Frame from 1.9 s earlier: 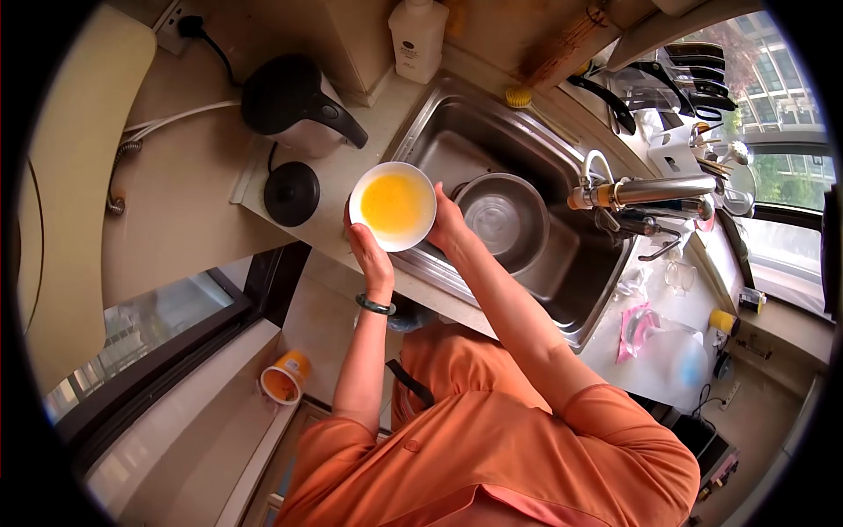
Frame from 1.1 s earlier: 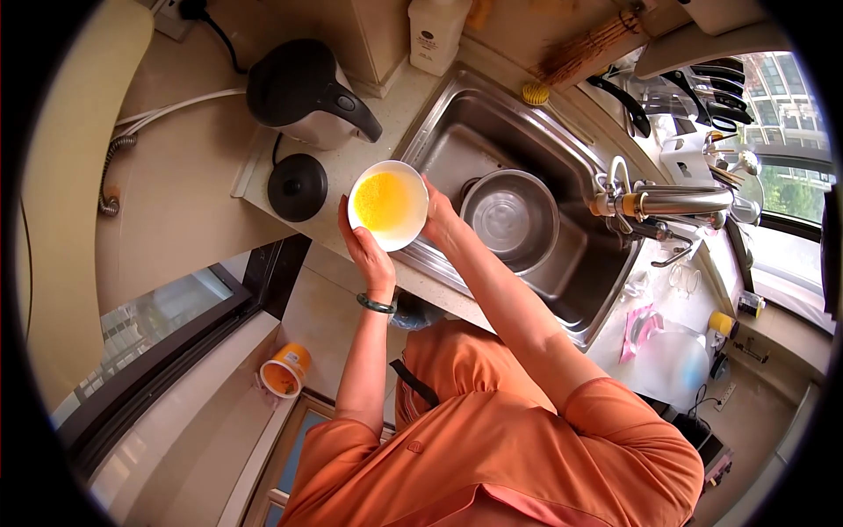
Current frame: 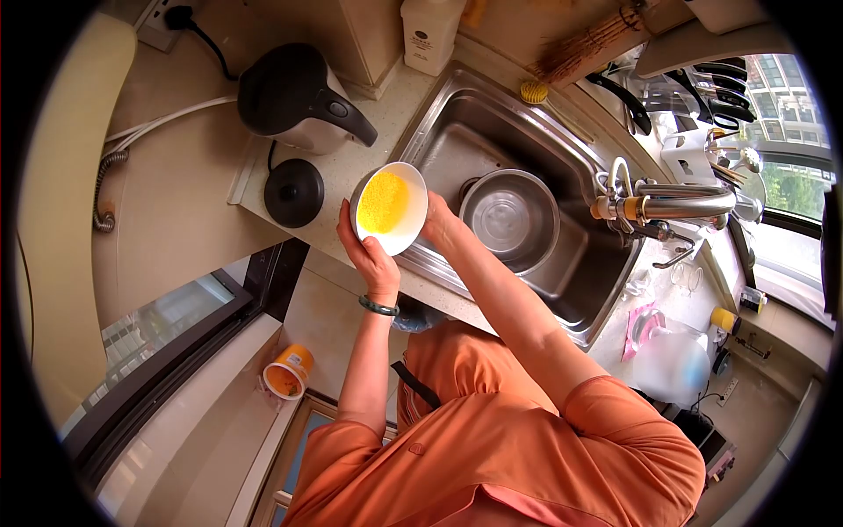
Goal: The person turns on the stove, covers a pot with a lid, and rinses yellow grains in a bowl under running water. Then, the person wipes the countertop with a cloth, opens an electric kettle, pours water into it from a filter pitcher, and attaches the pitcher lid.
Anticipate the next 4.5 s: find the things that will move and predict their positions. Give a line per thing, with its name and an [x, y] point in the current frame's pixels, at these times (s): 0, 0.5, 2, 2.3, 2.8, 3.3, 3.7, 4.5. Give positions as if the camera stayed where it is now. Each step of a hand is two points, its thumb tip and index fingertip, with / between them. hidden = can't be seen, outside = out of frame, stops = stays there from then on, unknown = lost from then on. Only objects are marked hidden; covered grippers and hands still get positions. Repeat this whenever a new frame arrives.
white bowl of yellow grains: [389, 208] [394, 210] [384, 249] [448, 289] [613, 429] [667, 425] [690, 406] [708, 383]
left hand: [365, 235]/[345, 205] [374, 242]/[349, 207] [330, 278]/[352, 242] [409, 306]/[419, 274] [612, 420]/[612, 407] [668, 430]/[666, 413] [689, 408]/[689, 399] [708, 394]/[706, 380]
right hand: [412, 178]/[390, 185] [408, 186]/[388, 188] [479, 211]/[479, 208] [531, 300]/[509, 288] [623, 441]/[622, 429] [664, 439]/[662, 432] [688, 417]/[684, 411] [723, 347]/[723, 347]

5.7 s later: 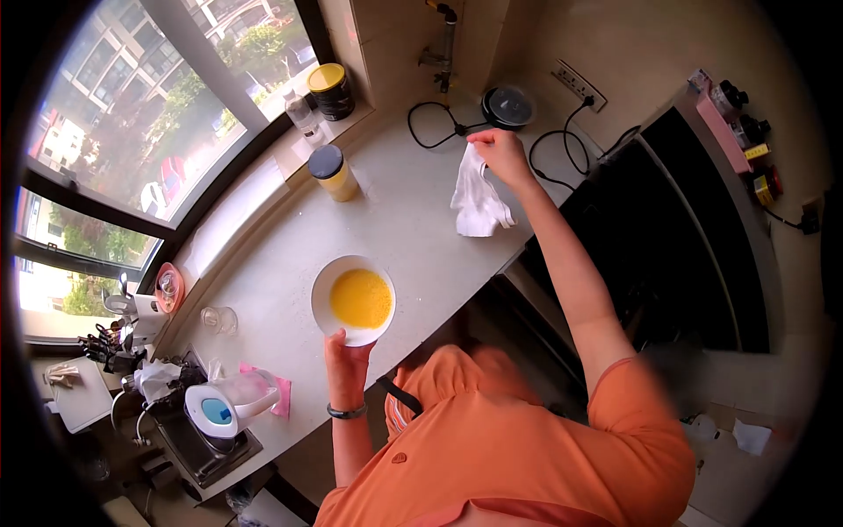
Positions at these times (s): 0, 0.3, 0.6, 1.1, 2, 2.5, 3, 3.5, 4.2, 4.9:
white bowl of yellow grains: [353, 300] [334, 313] [323, 323] [312, 324] [542, 256] [613, 247] [609, 245] [609, 245] [609, 245] hidden
white wiping cloth: [478, 198] [432, 192] [409, 189] [405, 202] [601, 257] [598, 242] stops
left hand: [340, 332]/[343, 310] [327, 342]/[326, 323] [318, 353]/[317, 336] [304, 353]/[313, 333] [516, 269]/[521, 256] [598, 253]/[591, 241] [547, 235]/[538, 220] [151, 211]/[140, 214] [98, 201]/[80, 213] [214, 228]/[207, 223]
right hand: [475, 144]/[468, 141] [395, 168]/[390, 162] [367, 196]/[361, 197] [398, 199]/[398, 177] [641, 281]/[647, 259] [622, 298]/[623, 297] [567, 269]/[563, 265] [404, 240]/[400, 237] [309, 176]/[305, 175] [265, 220]/[263, 215]

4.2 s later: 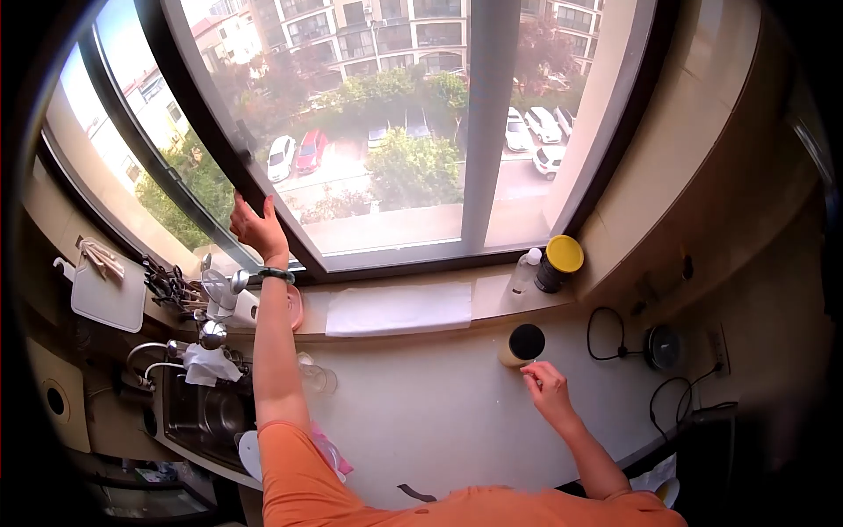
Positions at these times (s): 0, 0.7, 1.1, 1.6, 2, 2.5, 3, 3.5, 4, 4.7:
left hand: [268, 197]/[238, 190] [394, 338]/[389, 325] [365, 321]/[359, 310] [414, 385]/[407, 371] [406, 499]/[404, 490] outside/[324, 525] [249, 511]/[247, 504] [161, 464]/[159, 458] [131, 379]/[135, 383] [131, 411]/[132, 412]
right hand: [529, 376]/[527, 372] [441, 354]/[441, 347] [433, 321]/[434, 305] [434, 379]/[432, 373] [427, 445]/[425, 443] [394, 475]/[399, 470] [318, 516]/[323, 512] [235, 488]/[239, 486] [200, 460]/[203, 460] [146, 431]/[144, 426]

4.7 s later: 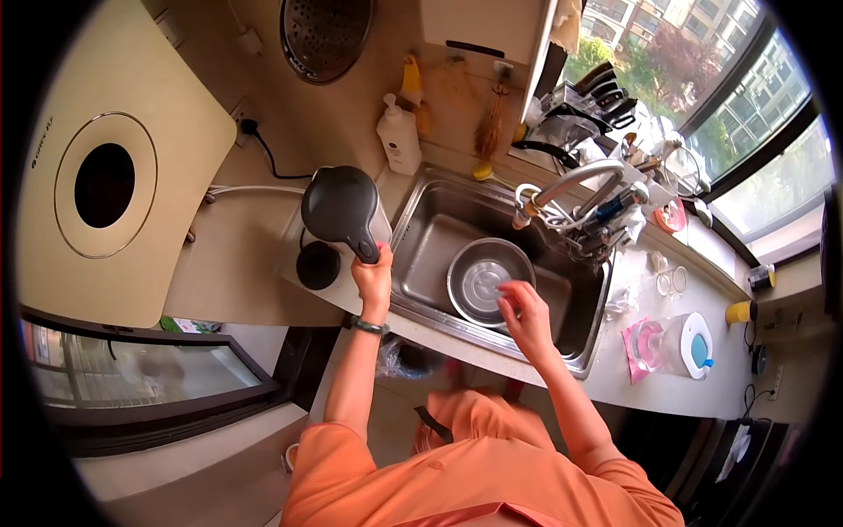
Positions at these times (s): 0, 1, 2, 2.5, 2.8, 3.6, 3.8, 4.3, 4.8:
electric kettle with black hinged lid: [346, 213] [584, 361] [609, 373] [619, 377] [630, 375] [693, 343] stops
filter pitcher with white and blue lid: [678, 347] [678, 347] [678, 347] [682, 342] [698, 338] [753, 354] stops
left hand: [386, 246]/[385, 249] [568, 414]/[565, 407] [597, 431]/[601, 423] [605, 429]/[608, 421] [614, 426]/[617, 419] [672, 383]/[674, 367] [674, 382]/[676, 366] [669, 384]/[671, 365] [659, 378]/[648, 367]
right hand: [500, 302]/[503, 290] [594, 394]/[615, 372] [699, 419]/[695, 418] [714, 359]/[700, 367] [729, 349]/[719, 359] [783, 345]/[771, 355] stops

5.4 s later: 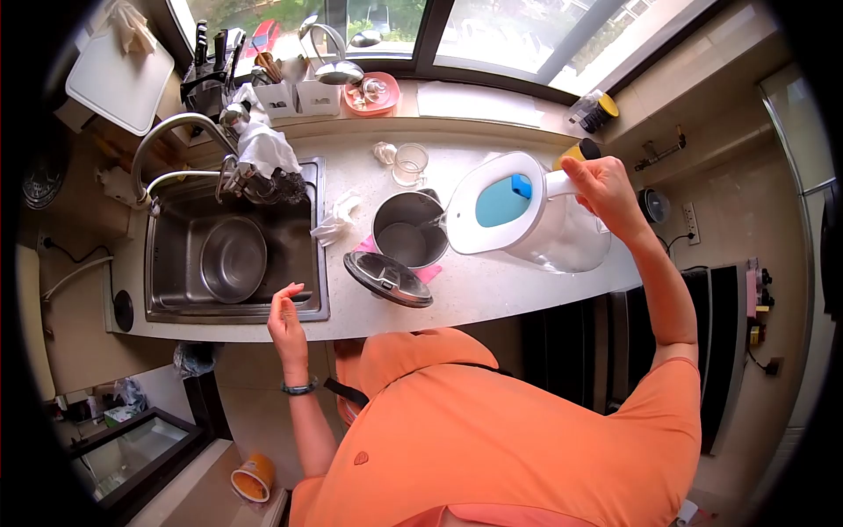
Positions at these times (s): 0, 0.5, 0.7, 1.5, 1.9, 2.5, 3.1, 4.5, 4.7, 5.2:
filter pitcher with white and blue lid: [527, 215] [532, 217] [536, 218] [539, 219] [537, 217] [541, 217] [548, 221] stops
right hand: [565, 160]/[574, 199] [558, 155]/[573, 195] [560, 155]/[576, 196] [546, 153]/[573, 195] [542, 148]/[569, 189] [537, 146]/[572, 189] [524, 146]/[568, 188] [509, 138]/[560, 181] [507, 137]/[560, 179] [497, 137]/[552, 178]

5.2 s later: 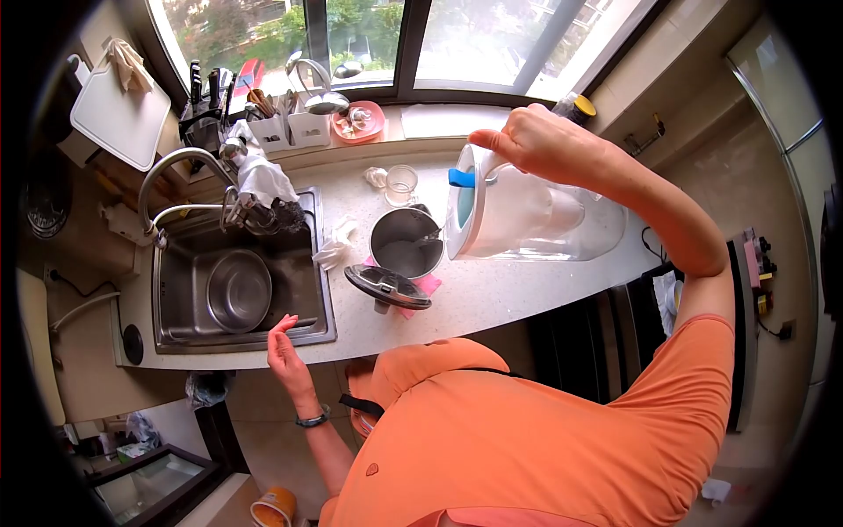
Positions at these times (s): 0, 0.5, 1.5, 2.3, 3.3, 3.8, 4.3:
filter pitcher with white and blue lid: [529, 209] [528, 208] [521, 211] [512, 211] [506, 211] [500, 210] [537, 215]
left hand: [277, 332]/[293, 323] [277, 331]/[293, 323] [274, 337]/[289, 328] [268, 340]/[284, 331] [264, 341]/[280, 332] [264, 341]/[280, 334] [283, 337]/[298, 332]
right hand: [467, 140]/[523, 171] [459, 138]/[515, 168] [439, 142]/[502, 170] [425, 143]/[493, 171] [418, 145]/[488, 169] [447, 133]/[504, 167] [616, 172]/[615, 212]

